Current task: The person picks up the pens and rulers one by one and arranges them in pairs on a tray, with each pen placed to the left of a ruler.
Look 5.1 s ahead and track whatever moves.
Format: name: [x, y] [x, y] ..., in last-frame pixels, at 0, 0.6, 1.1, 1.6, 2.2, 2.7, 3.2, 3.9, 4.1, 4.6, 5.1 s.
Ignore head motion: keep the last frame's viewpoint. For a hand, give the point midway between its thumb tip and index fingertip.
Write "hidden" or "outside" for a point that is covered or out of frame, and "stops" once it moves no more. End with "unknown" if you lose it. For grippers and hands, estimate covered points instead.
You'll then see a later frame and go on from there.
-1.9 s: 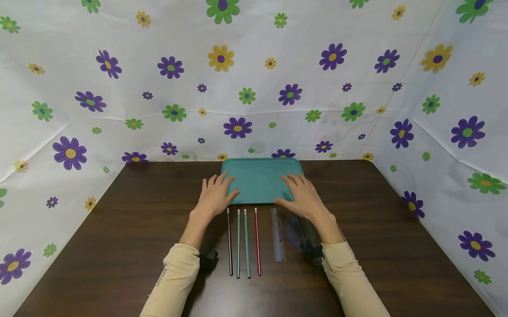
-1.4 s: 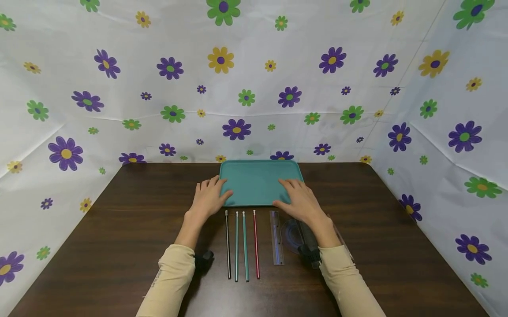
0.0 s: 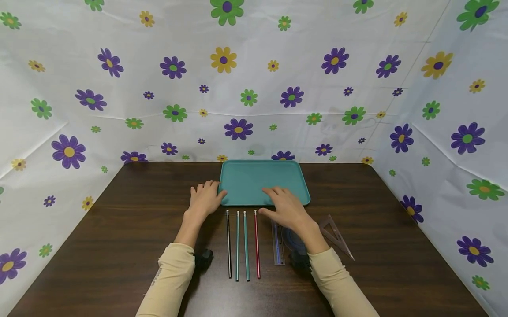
black pencil: [229, 244] [229, 244] [229, 244] [229, 244] [229, 244] [229, 244] [229, 244] [231, 245] [230, 245] [232, 236] [236, 228]
right hand: [264, 201] [255, 205] [246, 209] [235, 213] [229, 220] [226, 227] [226, 231] [224, 235] [224, 235] [225, 227] [230, 215]

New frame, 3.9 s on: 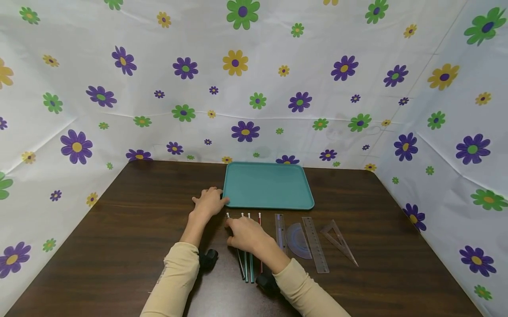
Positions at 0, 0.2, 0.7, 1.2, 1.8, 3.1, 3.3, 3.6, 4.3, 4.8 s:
black pencil: [236, 247] [235, 246] [238, 237] [242, 229] [245, 215] [244, 197] [243, 196] [242, 195] [241, 190] [241, 189]
right hand: [229, 236] [230, 236] [231, 227] [237, 216] [240, 206] [241, 195] [240, 194] [240, 194] [241, 189] [240, 189]

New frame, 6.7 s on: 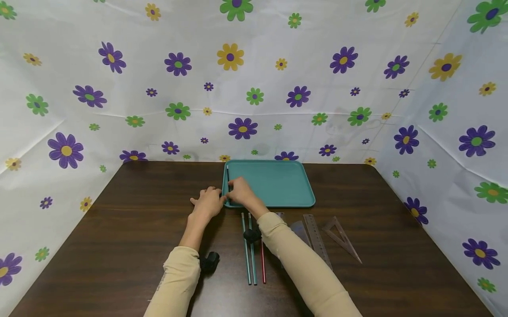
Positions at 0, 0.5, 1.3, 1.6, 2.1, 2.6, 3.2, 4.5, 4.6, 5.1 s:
right hand: [230, 189] [230, 188] [231, 190] [231, 190] [231, 191] [232, 193] [238, 197] [260, 211] [261, 213] [271, 221]

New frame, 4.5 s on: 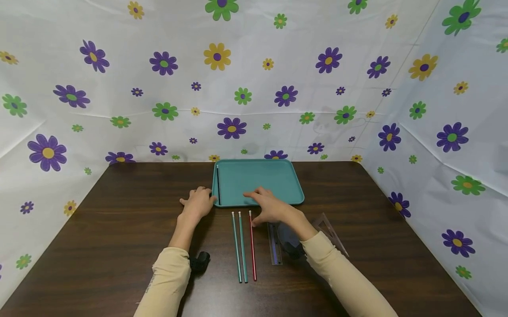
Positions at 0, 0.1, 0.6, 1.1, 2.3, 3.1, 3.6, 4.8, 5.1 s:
short clear plastic ruler: [274, 238] [274, 238] [274, 238] [274, 238] [273, 238] [273, 239] [273, 237] [261, 212] [259, 208]
right hand: [249, 209] [251, 211] [261, 219] [266, 227] [267, 231] [267, 230] [265, 227] [258, 196] [257, 192]

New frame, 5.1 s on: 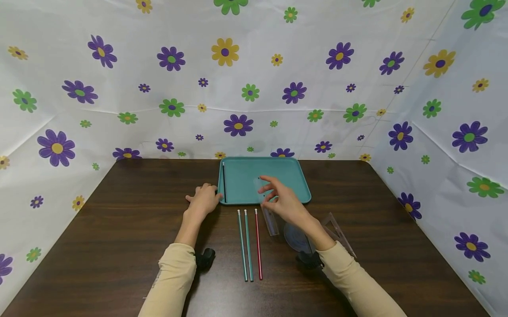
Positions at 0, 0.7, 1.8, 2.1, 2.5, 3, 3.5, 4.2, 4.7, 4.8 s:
short clear plastic ruler: [266, 207] [259, 196] [248, 186] [246, 186] [242, 184] [240, 182] [237, 182] stops
right hand: [263, 191] [261, 183] [248, 179] [247, 179] [245, 177] [241, 177] [238, 179] [236, 184] stops

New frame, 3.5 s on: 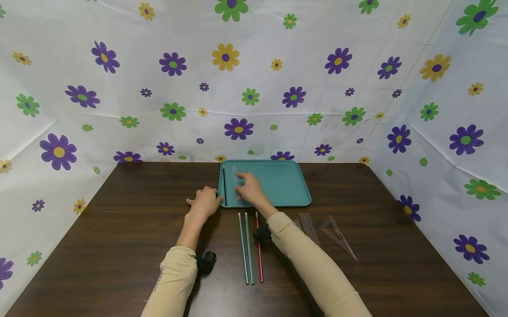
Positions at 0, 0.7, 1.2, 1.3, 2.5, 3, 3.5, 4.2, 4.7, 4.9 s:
right hand: [238, 182] [236, 187] [236, 189] [235, 189] [237, 192] [237, 203] [239, 212] [239, 221] [240, 227] [239, 229]

